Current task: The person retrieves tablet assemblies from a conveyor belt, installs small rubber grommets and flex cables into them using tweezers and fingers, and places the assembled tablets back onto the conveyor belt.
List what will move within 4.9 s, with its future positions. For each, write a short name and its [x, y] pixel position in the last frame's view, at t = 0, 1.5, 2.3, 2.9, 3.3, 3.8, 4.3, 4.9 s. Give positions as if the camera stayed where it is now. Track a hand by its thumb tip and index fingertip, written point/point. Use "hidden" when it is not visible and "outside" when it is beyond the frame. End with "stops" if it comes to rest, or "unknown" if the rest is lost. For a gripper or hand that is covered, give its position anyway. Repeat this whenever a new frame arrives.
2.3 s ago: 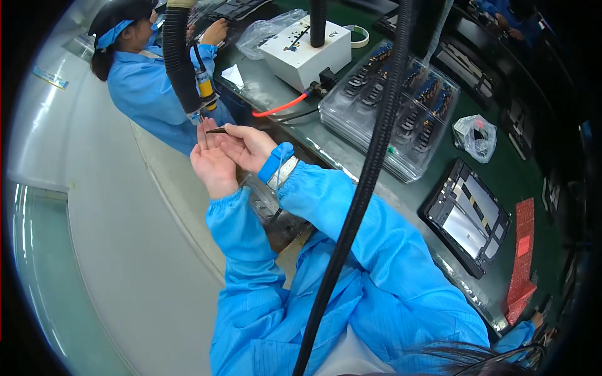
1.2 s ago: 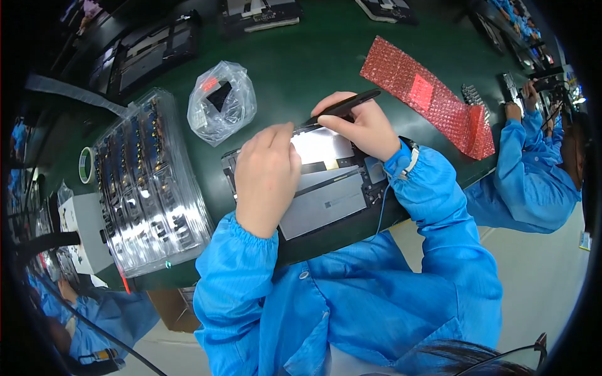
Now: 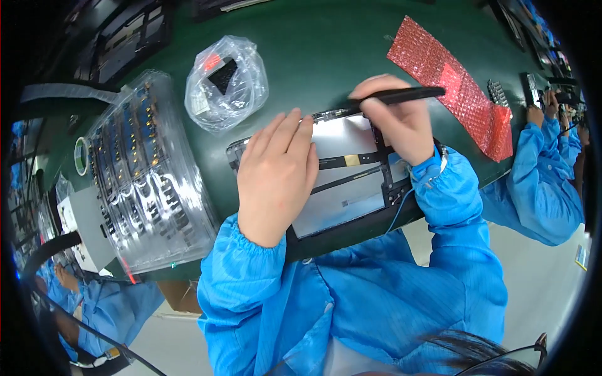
black tweezers: [395, 96] [458, 148] [444, 213] [327, 191] [339, 218] [324, 282] [350, 233] [352, 254]
black flex cable: hidden hidden [61, 178] [283, 236] [270, 202] [279, 212] [286, 217] [294, 248]
left hand: [303, 147]/[306, 121] [202, 256]/[184, 238] [61, 186]/[53, 180] [298, 281]/[304, 282] [268, 250]/[269, 244] [260, 253]/[262, 248] [186, 306]/[180, 303] [252, 247]/[234, 243]
right hand: [368, 105]/[361, 98] [443, 134]/[434, 118] [420, 198]/[405, 192] [285, 238]/[262, 205] [285, 246]/[279, 229] [290, 253]/[282, 244] [309, 240]/[301, 233] [310, 271]/[304, 264]

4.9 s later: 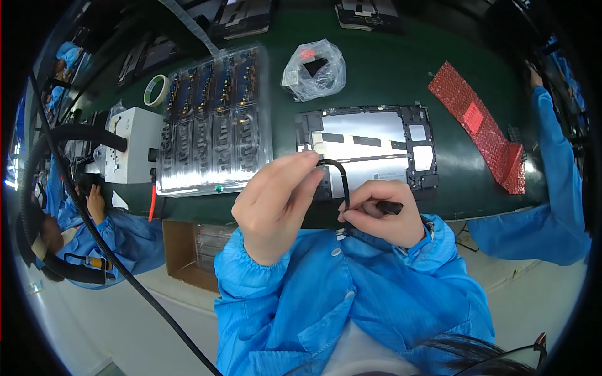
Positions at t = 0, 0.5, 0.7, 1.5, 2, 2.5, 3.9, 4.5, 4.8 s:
black tweezers: [386, 207] [403, 210] [388, 232] [475, 165] [374, 149] [385, 154] [431, 124] [377, 134] [374, 138]
tablet assembly: [367, 150] [367, 150] [367, 150] [367, 150] [367, 150] [367, 150] [367, 150] [367, 150] [361, 165]
black flex cable: [344, 183] [333, 173] [329, 172] [430, 136] [398, 126] [372, 120] [406, 116] hidden hidden
left hand: [312, 173]/[307, 154] [334, 184]/[325, 173] [322, 177]/[317, 166] [213, 204]/[216, 193] [304, 145]/[331, 118] [344, 132]/[370, 92] [366, 146]/[372, 134] [356, 218]/[370, 207] [353, 215]/[373, 207]
right hand: [347, 217]/[344, 209] [344, 191]/[343, 172] [335, 197]/[337, 177] [437, 135]/[435, 126] [384, 128]/[375, 114] [395, 132]/[393, 122] [426, 116]/[426, 100] [386, 121]/[369, 107] [385, 131]/[369, 119]

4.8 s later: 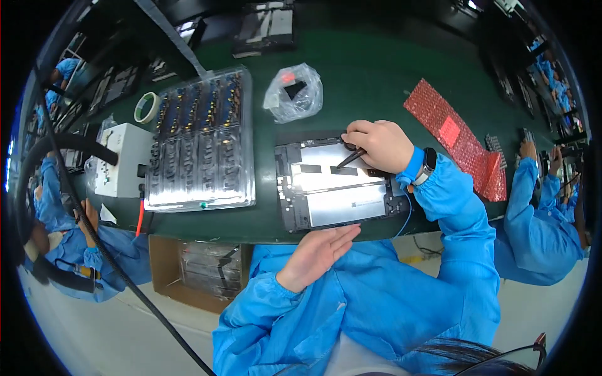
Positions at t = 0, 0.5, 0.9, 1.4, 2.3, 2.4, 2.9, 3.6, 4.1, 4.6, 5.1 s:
black tweezers: [352, 157] [364, 149] [377, 141] [394, 131] [427, 67] [429, 62] [437, 46] [423, 58] [444, 78] [413, 155] [430, 177]
tablet assembly: [339, 183] [419, 147] [396, 152] [354, 167] [345, 182] [365, 177] [375, 38] [377, 53] [334, 28] stops
tablet assembly: hidden [143, 66] [143, 66] [143, 66] [143, 66] [143, 66] [146, 64] [148, 53] [85, 71] [209, 178] [352, 184]
left hand: [332, 231]/[352, 223] [400, 209]/[401, 167] [408, 210]/[438, 194] [366, 214]/[365, 192] [292, 235]/[276, 208] [293, 237]/[279, 206] [143, 74]/[147, 77] [136, 64]/[131, 70] [106, 72]/[91, 77] [183, 258]/[156, 227] [313, 199]/[286, 155]
right hand: [362, 149]/[347, 139] [416, 114]/[407, 97] [398, 143]/[396, 112] [399, 129]/[370, 109] [413, 195]/[416, 173] [435, 190]/[434, 170] [429, 45]/[426, 42] [410, 58]/[417, 58] [405, 83]/[391, 70] [385, 157]/[371, 132] [411, 179]/[412, 164]

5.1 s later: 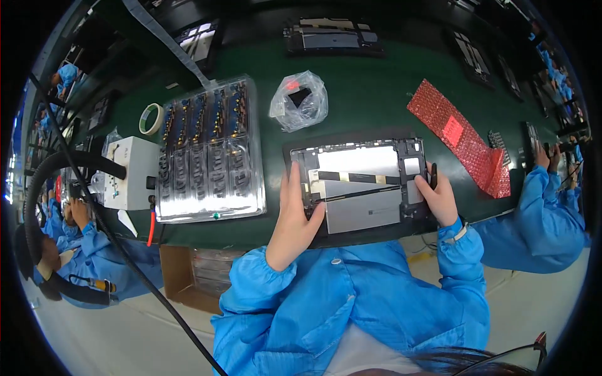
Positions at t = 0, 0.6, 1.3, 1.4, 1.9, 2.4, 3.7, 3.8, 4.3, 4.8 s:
black tweezers: [434, 177] [347, 91] [326, 85] [323, 86] [336, 78] [361, 185] [289, 250] [290, 244] [175, 260] [152, 283]
small black rubber grommet: hidden hidden hidden hidden hidden [302, 197] [250, 245] [251, 243] hidden hidden
left hand: [320, 205]/[292, 163] [330, 168]/[326, 162] [330, 141]/[317, 121] [330, 141]/[316, 121] [324, 134]/[312, 110] [269, 156]/[303, 117] [213, 221]/[221, 181] [214, 218]/[224, 178] [161, 287]/[147, 268] [149, 292]/[139, 276]
right hand: [416, 180]/[416, 165] [317, 102]/[314, 100] [310, 96]/[308, 87] [309, 96]/[306, 87] [318, 88]/[315, 80] [333, 203]/[320, 182] [278, 258]/[261, 246] [277, 253]/[260, 242] [168, 279]/[167, 275] [147, 287]/[147, 286]

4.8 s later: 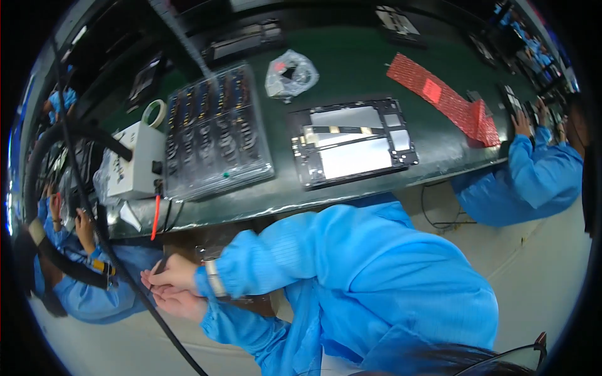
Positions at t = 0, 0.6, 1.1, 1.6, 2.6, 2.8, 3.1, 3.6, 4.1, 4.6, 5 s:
black tweezers: [158, 270] [378, 97] [382, 107] [383, 106] [417, 159] [419, 153] [450, 132] [428, 135] [358, 116] [366, 149] [365, 168]
tablet assembly: [354, 143] [354, 143] [354, 143] [354, 143] [352, 144] [348, 136] [347, 128] stops
black flex cable: hidden hidden hidden hidden hidden hidden hidden hidden [325, 110] [340, 122] [345, 123]
left hand: [154, 287]/[144, 271] [344, 122]/[338, 101] [346, 133]/[346, 108] [342, 131]/[333, 94] [311, 192]/[295, 172] [311, 186]/[294, 169] [193, 104]/[191, 102] [191, 95]/[191, 90] [304, 159]/[314, 147] [334, 150]/[335, 128] [324, 157]/[335, 135]
right hand: [152, 274]/[152, 275] [365, 105]/[360, 99] [368, 113]/[363, 105] [367, 114]/[362, 105] [415, 180]/[411, 130] [414, 168]/[410, 130] [431, 131]/[427, 113] [413, 128]/[408, 118] [327, 124]/[309, 129] [341, 153]/[332, 142] [348, 161]/[342, 153]

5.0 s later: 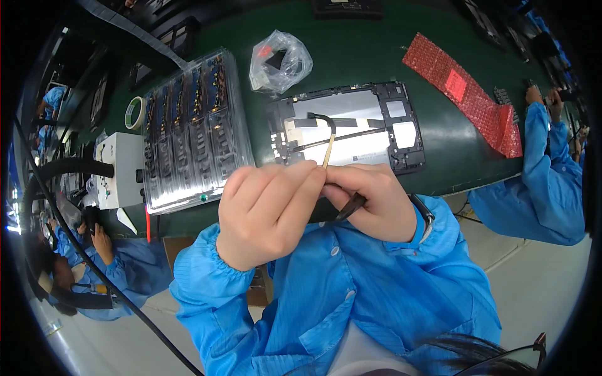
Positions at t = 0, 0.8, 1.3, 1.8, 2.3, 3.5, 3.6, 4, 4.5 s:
black tweezers: [351, 207] [366, 192] [356, 195] [385, 176] [378, 226] [381, 110] [363, 116] [348, 128] [353, 128]
black flex cable: [330, 146] [335, 172] [317, 174] [313, 176] [306, 188] hidden hidden [336, 90] [340, 96]
left hand: [300, 194]/[313, 170] [197, 274]/[193, 270] [285, 170]/[276, 153] [312, 182]/[301, 170] [295, 188]/[289, 181] [207, 211]/[218, 185] [253, 164]/[272, 123] [309, 110]/[326, 58] [310, 116]/[331, 69]
right hand: [332, 197]/[325, 186] [337, 192]/[324, 185] [327, 205]/[316, 202] [326, 187]/[320, 173] [314, 205]/[307, 189] [379, 90]/[374, 82] [363, 94]/[358, 88] [354, 107]/[346, 96] [361, 103]/[355, 94]

